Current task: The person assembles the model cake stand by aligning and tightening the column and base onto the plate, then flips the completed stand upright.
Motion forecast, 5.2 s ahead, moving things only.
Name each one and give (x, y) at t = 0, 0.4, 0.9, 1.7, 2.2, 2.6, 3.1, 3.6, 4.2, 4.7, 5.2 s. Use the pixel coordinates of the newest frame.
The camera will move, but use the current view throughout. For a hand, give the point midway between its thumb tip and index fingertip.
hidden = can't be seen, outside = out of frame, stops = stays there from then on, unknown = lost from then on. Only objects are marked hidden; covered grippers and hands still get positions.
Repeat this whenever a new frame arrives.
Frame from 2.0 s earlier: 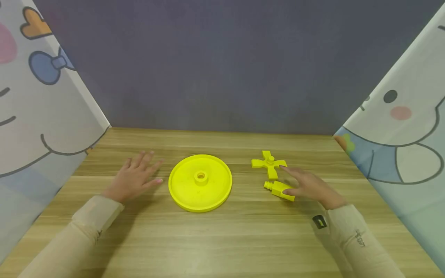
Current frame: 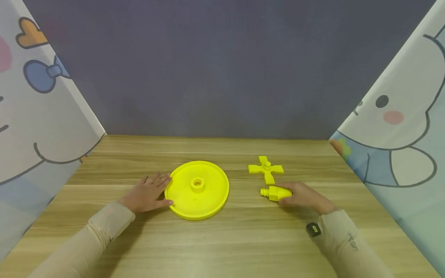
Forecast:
yellow hexagonal threaded column: (276, 193) (272, 185) (259, 182) (226, 176) (217, 172) (209, 172) (207, 169) (208, 170) (206, 173) (203, 173) (197, 175)
right hand: (279, 197) (275, 189) (261, 184) (225, 179) (216, 174) (209, 174) (206, 171) (207, 170) (206, 171) (199, 170) (190, 171)

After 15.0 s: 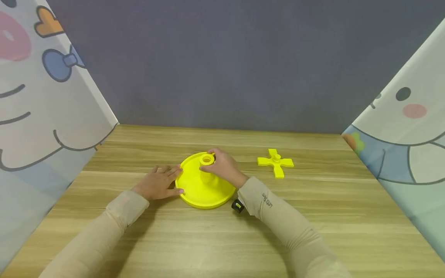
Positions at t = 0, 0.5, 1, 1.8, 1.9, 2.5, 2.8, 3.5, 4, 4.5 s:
right hand: (201, 163) (201, 162) (201, 162) (200, 163) (200, 163) (198, 163) (199, 162) (271, 137) (287, 145) (284, 159)

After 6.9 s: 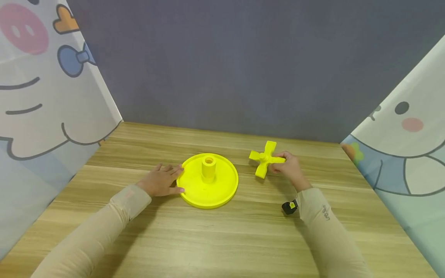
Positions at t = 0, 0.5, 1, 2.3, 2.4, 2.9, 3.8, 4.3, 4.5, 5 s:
yellow cross-shaped base: (266, 158) (257, 153) (239, 150) (213, 150) (212, 151) (207, 152) (207, 154) stops
right hand: (274, 163) (263, 159) (246, 153) (218, 156) (217, 156) (217, 159) (212, 163) stops

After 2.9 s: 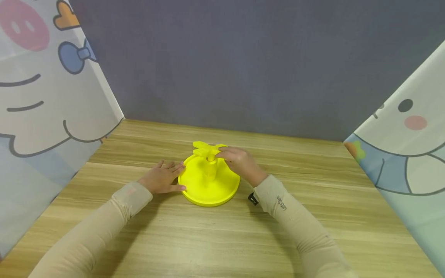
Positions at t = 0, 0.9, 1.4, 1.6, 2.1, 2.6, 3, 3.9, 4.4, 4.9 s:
right hand: (219, 157) (215, 161) (215, 164) (215, 164) (216, 163) (216, 147) (215, 152) (218, 163) (222, 151) (214, 151)

